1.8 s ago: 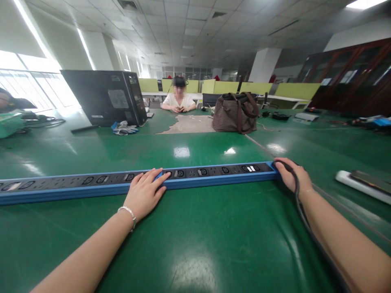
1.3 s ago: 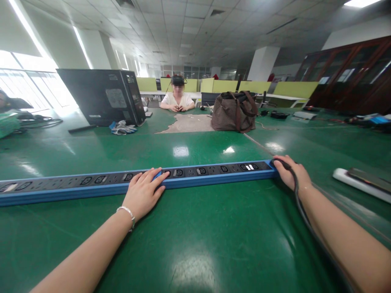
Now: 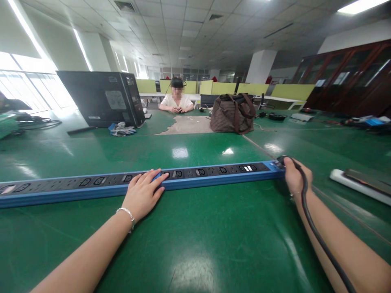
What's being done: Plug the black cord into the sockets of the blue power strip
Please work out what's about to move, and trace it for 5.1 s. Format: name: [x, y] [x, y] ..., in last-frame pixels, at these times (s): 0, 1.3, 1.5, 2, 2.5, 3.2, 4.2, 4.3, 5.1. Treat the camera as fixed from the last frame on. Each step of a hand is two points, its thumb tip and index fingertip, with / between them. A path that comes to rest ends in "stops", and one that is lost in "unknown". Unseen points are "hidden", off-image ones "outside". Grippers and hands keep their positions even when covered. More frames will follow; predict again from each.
black power cord with plug: [305, 207] [287, 207] [285, 208] [285, 211] [287, 212] [284, 209] [298, 206] [290, 206] [260, 210]
right hand: [287, 160]/[284, 160] [265, 163]/[262, 160] [265, 165]/[262, 160] [265, 166]/[261, 160] [265, 164]/[262, 161] [265, 166]/[263, 161] [278, 158]/[270, 156] [271, 157]/[265, 157] [237, 163]/[235, 159]

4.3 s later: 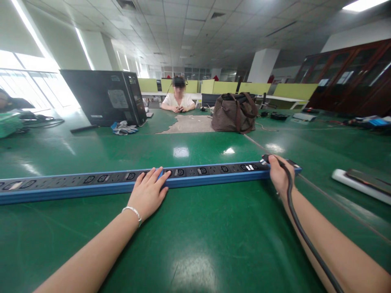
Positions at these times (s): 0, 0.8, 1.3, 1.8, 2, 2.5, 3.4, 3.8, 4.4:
black power cord with plug: [291, 205] [261, 209] [253, 211] [251, 213] [252, 212] [251, 213] [270, 205] [262, 210] [209, 212]
right hand: [272, 156]/[267, 156] [239, 162]/[236, 158] [236, 167]/[234, 162] [235, 167]/[234, 162] [235, 167]/[234, 162] [235, 167]/[234, 162] [253, 159]/[248, 156] [246, 161]/[242, 160] [193, 164]/[193, 162]

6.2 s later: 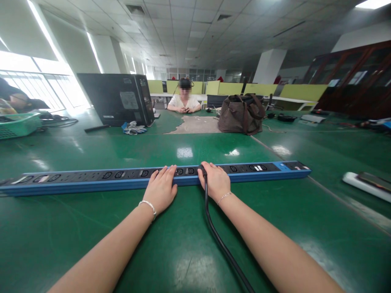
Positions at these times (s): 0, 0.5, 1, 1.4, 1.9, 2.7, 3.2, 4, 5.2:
black power cord with plug: [207, 215] [208, 215] [208, 214] [208, 215] [209, 214] [211, 214] [212, 215] [187, 218] [159, 219]
left hand: [174, 184]/[176, 168] [155, 176]/[157, 166] [161, 175]/[160, 167] [161, 175]/[161, 168] [165, 176]/[168, 168] [165, 176]/[168, 168] [176, 181]/[174, 171] [188, 190]/[189, 176] [169, 174]/[169, 170]
right hand: [201, 171]/[201, 164] [200, 170]/[201, 166] [200, 171]/[201, 166] [199, 172]/[200, 167] [199, 171]/[201, 165] [200, 170]/[201, 165] [200, 171]/[200, 165] [184, 179]/[186, 166] [194, 174]/[190, 169]

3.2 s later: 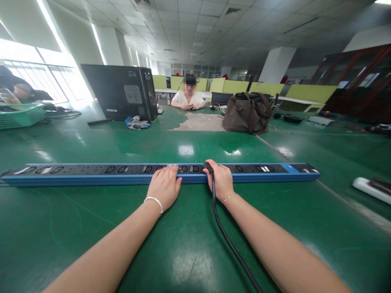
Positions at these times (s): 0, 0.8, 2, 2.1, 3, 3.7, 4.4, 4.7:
black power cord with plug: [216, 214] [192, 217] [162, 216] [163, 216] stops
left hand: [180, 178]/[178, 167] [193, 188]/[194, 173] [174, 171]/[174, 167] [174, 172]/[174, 167] [174, 175]/[170, 166] [176, 176]/[173, 166] stops
right hand: [205, 169]/[205, 163] [189, 176]/[191, 163] [199, 172]/[195, 166] [198, 172]/[195, 166] [198, 174]/[194, 171] [199, 175]/[194, 171] [193, 177]/[194, 165] unknown

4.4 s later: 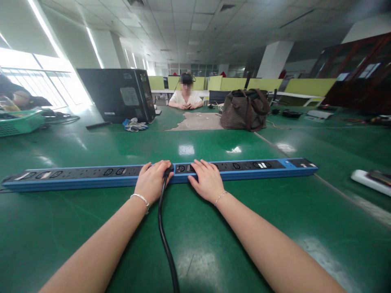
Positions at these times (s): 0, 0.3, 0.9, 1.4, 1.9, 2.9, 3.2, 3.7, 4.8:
black power cord with plug: [159, 218] [160, 218] [161, 218] [103, 216] [104, 221] [105, 223] [111, 224] [116, 221] [115, 220]
left hand: [172, 173]/[171, 166] [172, 174]/[172, 167] [171, 170]/[172, 164] [122, 158]/[117, 155] [126, 165]/[127, 157] [132, 171]/[135, 162] stops

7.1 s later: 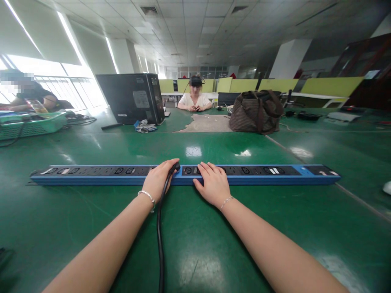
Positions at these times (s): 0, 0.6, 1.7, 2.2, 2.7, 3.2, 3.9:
black power cord with plug: [159, 218] [158, 219] [161, 220] [162, 221] [164, 224] [165, 226] [171, 216]
left hand: [174, 170]/[178, 160] [173, 170]/[176, 160] [180, 181]/[180, 164] [169, 180]/[172, 161] [170, 175]/[172, 165] [172, 178]/[173, 167] [177, 179]/[173, 167]

